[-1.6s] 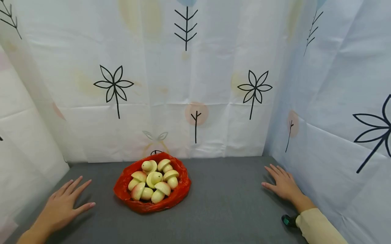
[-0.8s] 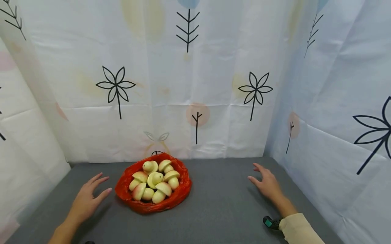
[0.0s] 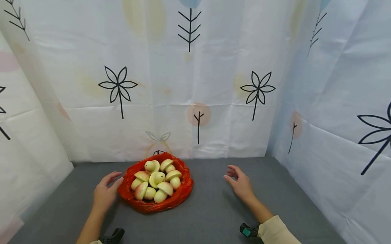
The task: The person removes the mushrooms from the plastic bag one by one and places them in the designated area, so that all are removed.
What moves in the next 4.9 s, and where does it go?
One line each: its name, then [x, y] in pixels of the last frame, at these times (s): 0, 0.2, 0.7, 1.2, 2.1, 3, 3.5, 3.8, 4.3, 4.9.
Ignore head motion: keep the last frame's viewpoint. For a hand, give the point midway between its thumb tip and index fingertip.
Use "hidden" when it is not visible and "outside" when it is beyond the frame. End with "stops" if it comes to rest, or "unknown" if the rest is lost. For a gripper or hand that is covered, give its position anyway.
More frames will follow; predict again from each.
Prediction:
pale yellow mushroom: [163, 192] [163, 192] [163, 192] [163, 192] [163, 192] [161, 192] [162, 191] [165, 190] [172, 186] [191, 180]
left hand: [118, 176] [122, 176] [129, 181] [130, 185] [128, 188] [128, 189] unknown
right hand: [226, 172] [215, 173] [195, 175] [179, 178] [159, 186] [155, 192] [156, 191] [159, 190] [168, 185] [186, 179]

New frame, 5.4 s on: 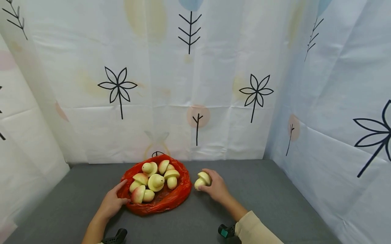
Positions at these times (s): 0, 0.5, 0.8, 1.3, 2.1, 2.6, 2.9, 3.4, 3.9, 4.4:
pale yellow mushroom: [203, 180] [204, 176] [202, 173] [201, 168] stops
right hand: [199, 179] [201, 175] [200, 171] [199, 167] [200, 165] [200, 164] [200, 164] [199, 160] [191, 162] [182, 166]

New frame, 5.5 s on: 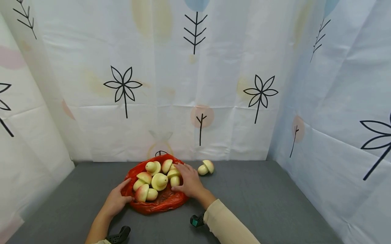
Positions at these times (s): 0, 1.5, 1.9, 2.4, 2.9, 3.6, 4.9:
pale yellow mushroom: [175, 178] [175, 174] [181, 169] [194, 169] [206, 175] [217, 186] [224, 172]
right hand: [172, 177] [173, 175] [179, 171] [191, 170] [204, 177] [215, 187] [224, 174]

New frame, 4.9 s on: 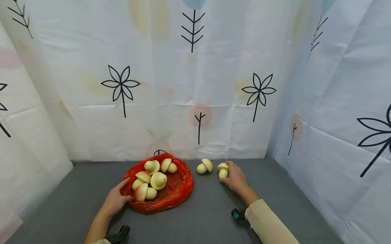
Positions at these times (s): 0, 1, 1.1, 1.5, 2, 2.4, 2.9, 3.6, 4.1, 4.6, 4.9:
right hand: [223, 172] [219, 165] [218, 165] [219, 165] [219, 162] [213, 158] [197, 158] [176, 165] [167, 167] [161, 173] [160, 177]

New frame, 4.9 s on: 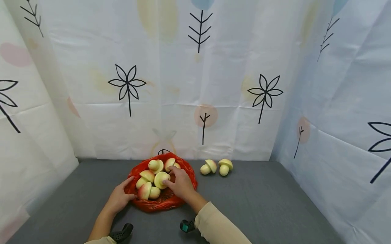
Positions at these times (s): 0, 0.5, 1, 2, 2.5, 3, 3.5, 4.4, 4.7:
pale yellow mushroom: [162, 180] [162, 179] [165, 178] [187, 176] [204, 184] [225, 184] [237, 183] [244, 168] [243, 166]
right hand: [164, 176] [162, 178] [165, 177] [189, 176] [207, 185] [227, 185] [239, 184] [246, 170] [246, 169]

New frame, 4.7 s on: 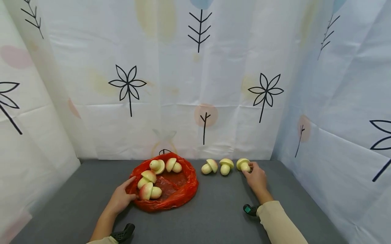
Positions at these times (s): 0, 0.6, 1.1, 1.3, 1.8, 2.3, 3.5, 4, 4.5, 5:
right hand: [247, 169] [245, 172] [244, 172] [244, 172] [245, 173] [245, 169] [206, 168] [187, 171] [168, 175] [154, 182]

